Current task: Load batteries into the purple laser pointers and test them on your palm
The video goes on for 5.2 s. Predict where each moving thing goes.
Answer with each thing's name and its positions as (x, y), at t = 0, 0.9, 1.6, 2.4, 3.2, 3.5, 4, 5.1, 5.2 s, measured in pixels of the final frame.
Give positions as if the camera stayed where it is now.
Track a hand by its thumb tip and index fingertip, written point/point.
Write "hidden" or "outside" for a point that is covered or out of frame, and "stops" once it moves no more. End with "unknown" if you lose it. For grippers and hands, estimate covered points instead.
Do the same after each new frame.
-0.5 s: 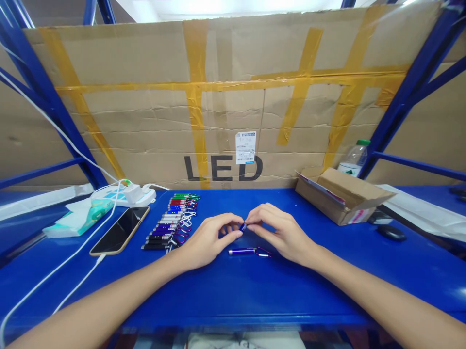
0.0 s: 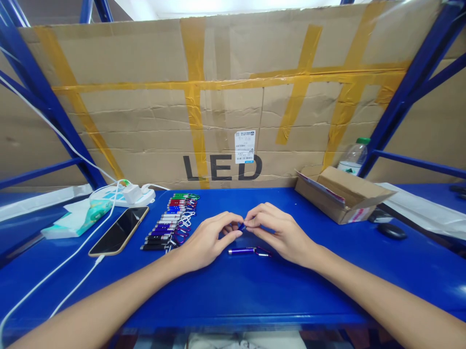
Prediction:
blue laser pointer: (240, 227) (235, 219) (237, 222) (238, 226) (237, 229) (240, 231) (235, 226) (228, 218) (228, 218)
left hand: (241, 233)/(247, 226) (238, 226)/(239, 217) (237, 226)/(242, 220) (239, 231)/(242, 226) (239, 233)/(235, 231) (236, 230)/(236, 231) (238, 229)/(236, 226) (235, 219)/(233, 219) (235, 220)/(234, 220)
right hand: (251, 229)/(249, 231) (260, 223)/(260, 227) (252, 215)/(253, 219) (250, 223)/(250, 226) (244, 229)/(248, 233) (243, 232)/(247, 235) (243, 224)/(247, 233) (259, 222)/(259, 224) (260, 221)/(261, 225)

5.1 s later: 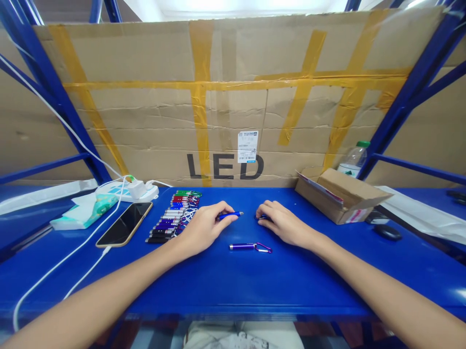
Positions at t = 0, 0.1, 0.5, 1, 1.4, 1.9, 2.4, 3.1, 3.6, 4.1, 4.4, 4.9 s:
blue laser pointer: (230, 214) (230, 214) (236, 214) (237, 214) (234, 220) (236, 225) (236, 225) (234, 218) (240, 224) stops
blue pointer end cap with clip: (261, 218) (260, 218) (259, 215) (251, 212) (247, 217) (249, 223) (249, 223) (244, 214) (253, 220) (253, 226) (255, 224) hidden
left hand: (237, 215)/(235, 216) (237, 216)/(235, 216) (239, 215)/(236, 222) (239, 216)/(236, 224) (242, 222)/(239, 224) (244, 228)/(242, 224) (244, 228)/(244, 224) (239, 216)/(237, 221) (237, 226)/(236, 225) (236, 224)/(234, 229) (226, 208)/(231, 215) (223, 210)/(227, 208)
right hand: (260, 220)/(259, 222) (261, 219)/(261, 223) (264, 214)/(265, 219) (253, 211)/(252, 220) (249, 222)/(248, 224) (249, 224)/(245, 222) (251, 224)/(245, 221) (252, 219)/(243, 211) (257, 212)/(258, 222) (257, 221)/(258, 228) (262, 218)/(262, 227) (256, 221)/(245, 223)

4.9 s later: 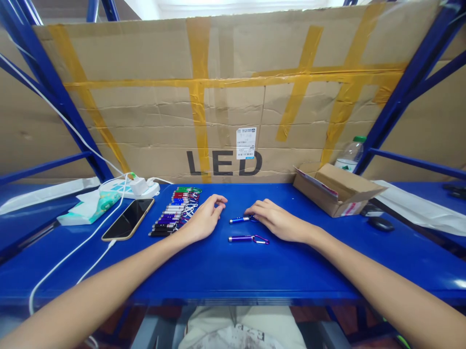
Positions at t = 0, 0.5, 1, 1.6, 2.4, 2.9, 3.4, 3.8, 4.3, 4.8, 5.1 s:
purple laser pointer: (241, 238) (241, 238) (241, 238) (249, 224) (261, 197) (253, 206) (255, 206) (253, 212) (251, 216) stops
left hand: (223, 205)/(226, 203) (224, 211)/(213, 216) (218, 209)/(205, 209) (236, 219)/(233, 211) (210, 180)/(219, 186) (194, 175)/(221, 174) (201, 178)/(220, 179) (211, 183)/(230, 186) stops
right hand: (254, 215)/(243, 217) (252, 218)/(244, 219) (246, 245)/(235, 217) (252, 224)/(251, 221) (256, 200)/(255, 199) (252, 210)/(248, 216) (252, 209)/(251, 214) (251, 214)/(249, 218) (250, 218)/(247, 222) stops

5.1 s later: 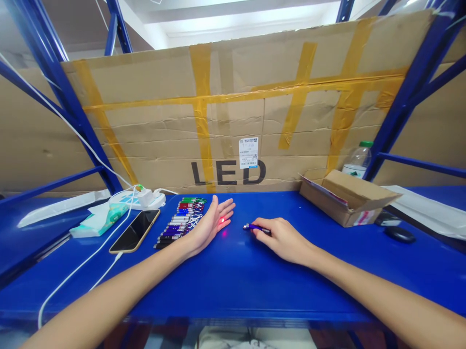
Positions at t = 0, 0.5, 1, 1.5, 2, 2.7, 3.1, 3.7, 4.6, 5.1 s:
purple laser pointer: (257, 227) (259, 223) (255, 230) (256, 223) (257, 235) (252, 225) (254, 225) (255, 234) (258, 230) (253, 241)
left hand: (217, 193)/(235, 197) (217, 195)/(235, 198) (215, 194)/(233, 196) (217, 195)/(234, 197) (216, 194)/(232, 196) (210, 191)/(225, 193) (208, 190)/(222, 192) (209, 189)/(235, 194) (206, 187)/(235, 192) (205, 187)/(237, 194)
right hand: (254, 228)/(252, 235) (254, 225)/(254, 233) (254, 234)/(252, 240) (254, 227)/(250, 231) (254, 237)/(254, 244) (254, 231)/(246, 229) (255, 229)/(247, 225) (252, 237)/(244, 238) (254, 234)/(246, 234) (252, 242)/(250, 249)

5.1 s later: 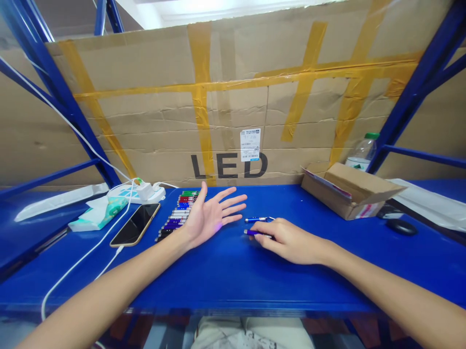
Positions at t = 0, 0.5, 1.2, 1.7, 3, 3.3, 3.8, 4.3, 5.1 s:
purple laser pointer: (256, 234) (258, 229) (258, 230) (259, 223) (260, 217) (256, 226) (261, 217) stops
right hand: (255, 234)/(252, 241) (255, 232)/(249, 236) (255, 232)/(254, 240) (257, 225)/(252, 227) (254, 220)/(251, 225) (253, 227)/(250, 234) (256, 219)/(254, 226) (256, 219)/(252, 224) (254, 222)/(252, 228)

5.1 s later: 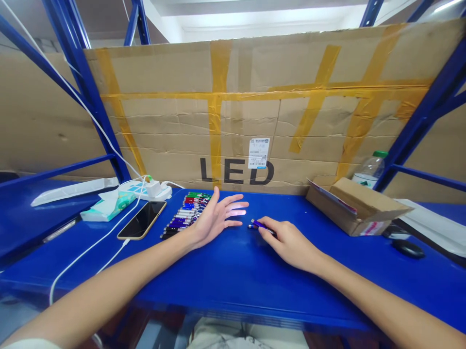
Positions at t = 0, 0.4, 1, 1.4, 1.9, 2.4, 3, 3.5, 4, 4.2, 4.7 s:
blue laser pointer: (254, 227) (254, 227) (254, 227) (254, 227) (254, 227) (254, 227) (256, 228) (266, 219) (263, 222) (261, 226) (258, 229)
purple laser pointer: (263, 226) (261, 230) (257, 232) (258, 229) (257, 229) (250, 232) (247, 239) stops
left hand: (220, 185)/(246, 196) (222, 186)/(247, 197) (221, 186)/(248, 197) (221, 187)/(248, 198) (249, 211)/(251, 212) (250, 235)/(247, 233) (247, 225)/(245, 227) (229, 189)/(235, 201) (223, 186)/(236, 197) stops
right hand: (258, 228)/(255, 235) (256, 231)/(255, 238) (254, 232)/(249, 240) (255, 230)/(253, 237) (256, 229)/(252, 227) (255, 233)/(258, 234) (262, 229)/(257, 228) (265, 221)/(264, 218) (261, 223)/(261, 231) (260, 227)/(260, 236) (259, 229)/(255, 237)

